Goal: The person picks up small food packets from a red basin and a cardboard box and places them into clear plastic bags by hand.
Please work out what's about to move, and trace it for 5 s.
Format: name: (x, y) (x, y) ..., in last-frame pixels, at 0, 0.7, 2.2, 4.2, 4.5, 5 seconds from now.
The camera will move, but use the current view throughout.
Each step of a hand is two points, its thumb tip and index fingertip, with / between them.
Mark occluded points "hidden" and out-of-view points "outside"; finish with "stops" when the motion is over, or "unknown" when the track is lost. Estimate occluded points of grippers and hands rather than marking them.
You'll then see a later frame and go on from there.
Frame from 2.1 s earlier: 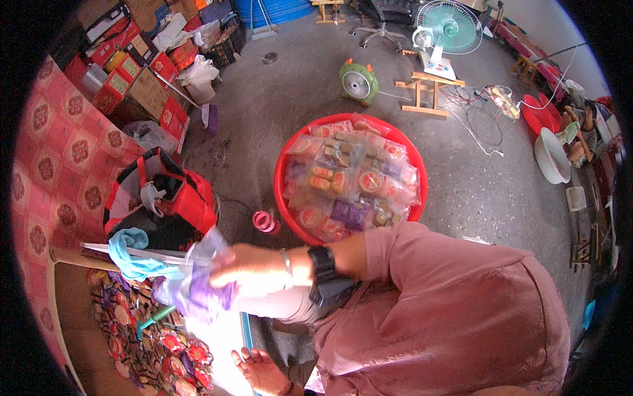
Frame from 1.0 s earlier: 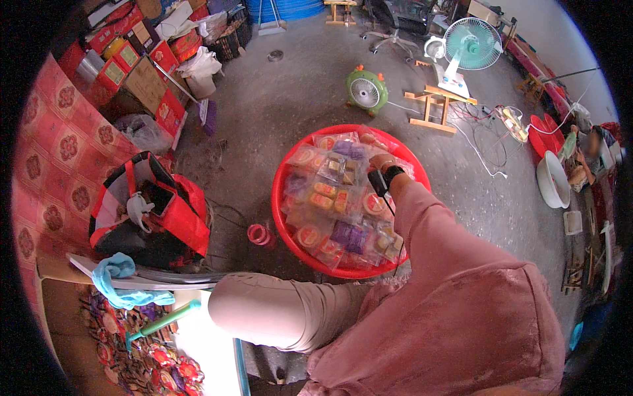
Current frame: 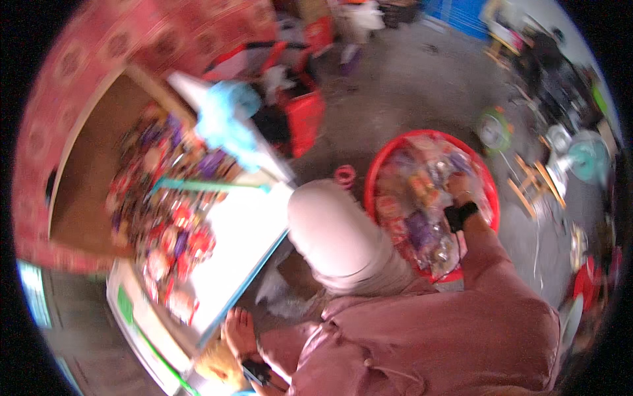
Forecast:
clear plastic bag: hidden hidden hidden (233, 298) (230, 292) (213, 281)
left hand: (231, 316)/(232, 312) (244, 309)/(243, 305) outside (219, 291)/(224, 282) (208, 290)/(215, 279) (192, 297)/(196, 287)
right hand: (449, 178)/(450, 179) (229, 179)/(229, 179) (217, 255)/(221, 254) (211, 290)/(223, 291) (204, 274)/(217, 277) (210, 257)/(220, 262)

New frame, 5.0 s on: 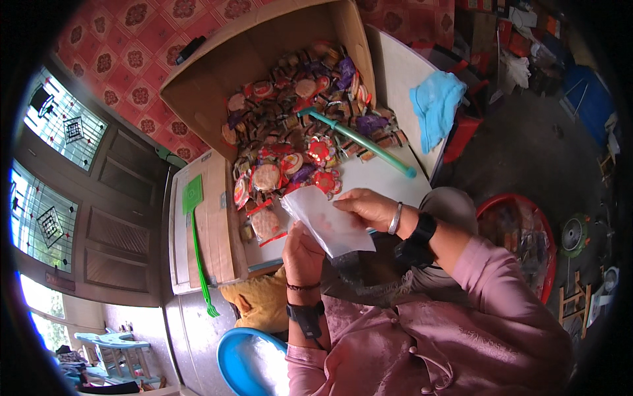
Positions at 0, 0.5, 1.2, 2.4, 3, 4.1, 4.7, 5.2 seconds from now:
clear plastic bag: (326, 221) (338, 199) (370, 198) (354, 200) (357, 188) (356, 183) (355, 191) (353, 195)
red flower-shaped snack packet: (325, 182) (325, 182) (325, 182) (325, 182) (325, 182) (329, 182) (323, 213) (333, 218)
left hand: (297, 223)/(308, 217) (332, 213)/(334, 216) (348, 218)/(344, 220) (338, 213)/(331, 211) (327, 216)/(327, 213) (321, 195)/(324, 198) (304, 220)/(304, 225) (320, 224)/(318, 228)
right hand: (338, 199)/(339, 208) (346, 191)/(352, 187) (341, 208)/(348, 208) (342, 202)/(347, 204) (343, 197)/(350, 199) (341, 202)/(349, 202) stops

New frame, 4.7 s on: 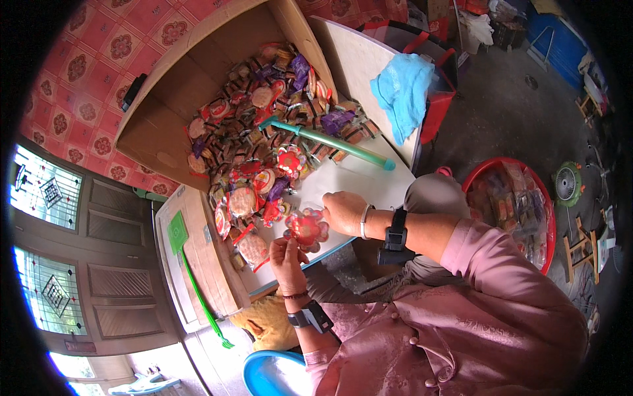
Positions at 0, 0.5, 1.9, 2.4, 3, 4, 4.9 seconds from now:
red flower-shaped snack packet: (307, 229) (318, 231) (331, 200) (332, 198) (335, 199) stops
red flower-shaped snack packet: (274, 211) (274, 211) (274, 211) (274, 211) (277, 217) (315, 242) (316, 234)
left hand: (290, 239)/(291, 243) (307, 238)/(305, 242) (330, 236)/(332, 219) (276, 227)/(281, 224) (271, 229)/(275, 228) (307, 250)/(312, 240) (320, 238)/(322, 233)
right hand: (324, 211)/(332, 209) (324, 214)/(331, 211) (330, 231)/(327, 228) (332, 223)/(332, 221) (330, 225)/(331, 224) (330, 228)/(328, 222) (326, 233)/(324, 227)

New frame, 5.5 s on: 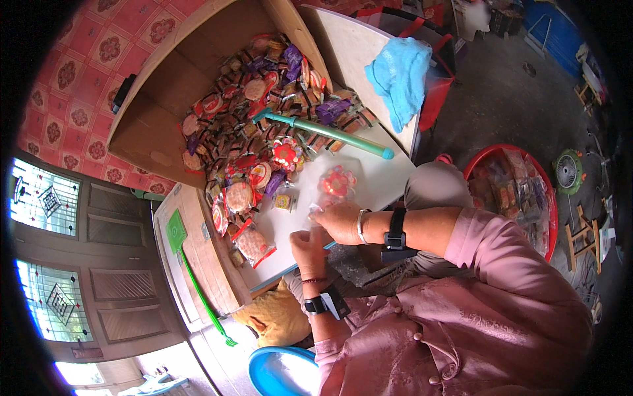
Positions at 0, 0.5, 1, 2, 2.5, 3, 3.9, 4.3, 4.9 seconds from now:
clear plastic bag: (332, 194) (329, 192) (315, 196) (303, 207) (300, 211) (299, 210) (464, 134) (554, 196) (543, 235)
red flower-shaped snack packet: (337, 183) (332, 182) (322, 188) (321, 208) (317, 207) (316, 207) (485, 142) (557, 204) (547, 235)
red flower-shaped snack packet: (326, 205) hidden hidden (287, 218) (284, 221) (285, 222) (471, 140) (549, 193) hidden
left hand: (313, 227)/(312, 231) (312, 234)/(310, 238) (312, 230)/(314, 235) (291, 233)/(294, 221) (288, 235)/(291, 225) (289, 234)/(292, 222) (293, 241)/(291, 228) (296, 265)/(306, 254) (291, 261)/(304, 255)
right hand: (328, 226)/(324, 222) (330, 233)/(329, 220) (327, 217)/(319, 210) (313, 188)/(309, 190) (313, 177)/(307, 185) (308, 201)/(304, 199) (493, 137)/(479, 126) (559, 205)/(560, 196) (554, 236)/(550, 228)

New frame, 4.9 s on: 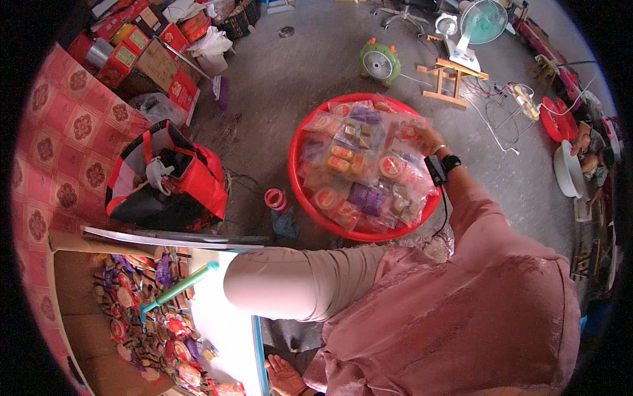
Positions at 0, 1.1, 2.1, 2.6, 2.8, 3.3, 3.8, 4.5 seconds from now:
light blue cloth: (285, 223) (285, 223) (285, 223) (285, 223) (285, 223) (280, 224) (271, 229) (139, 199)
left hand: (266, 373)/(267, 363) outside/(286, 391) outside outside/(296, 395) outside/(295, 394) outside/(297, 395) (290, 388)/(293, 384) (287, 383)/(287, 376)
right hand: (414, 124)/(404, 124) (298, 239)/(297, 238) (303, 241)/(301, 237) (307, 242)/(302, 239) (301, 234)/(303, 229) (302, 236)/(303, 230) (294, 244)/(291, 238) (179, 199)/(164, 190)

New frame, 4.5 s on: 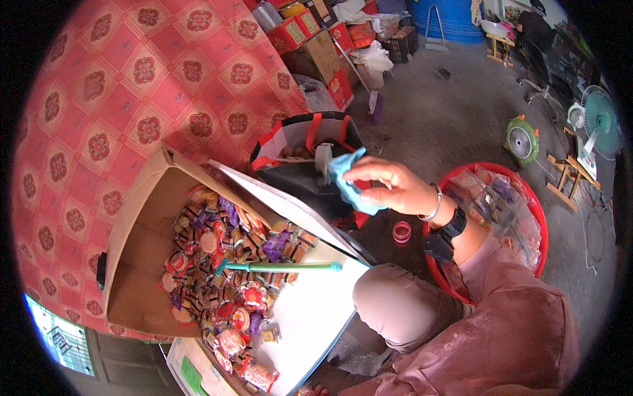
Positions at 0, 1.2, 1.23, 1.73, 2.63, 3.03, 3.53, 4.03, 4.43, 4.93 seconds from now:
light blue cloth: (352, 181) (294, 179) (294, 179) hidden hidden hidden hidden hidden hidden hidden
clear plastic bag: hidden hidden hidden hidden hidden hidden outside outside (310, 384) (299, 325)
left hand: (305, 391)/(310, 385) (314, 388)/(314, 386) (314, 388)/(314, 386) (316, 385)/(316, 382) outside outside outside outside (278, 393)/(287, 382) (291, 354)/(293, 353)
right hand: (365, 198)/(350, 181) (310, 159)/(307, 154) (303, 170)/(300, 163) (259, 318)/(263, 317) (303, 344)/(301, 341) (307, 344)/(305, 342) (309, 349)/(308, 348) (318, 376)/(311, 368) (300, 370)/(295, 368) (294, 305)/(290, 286)

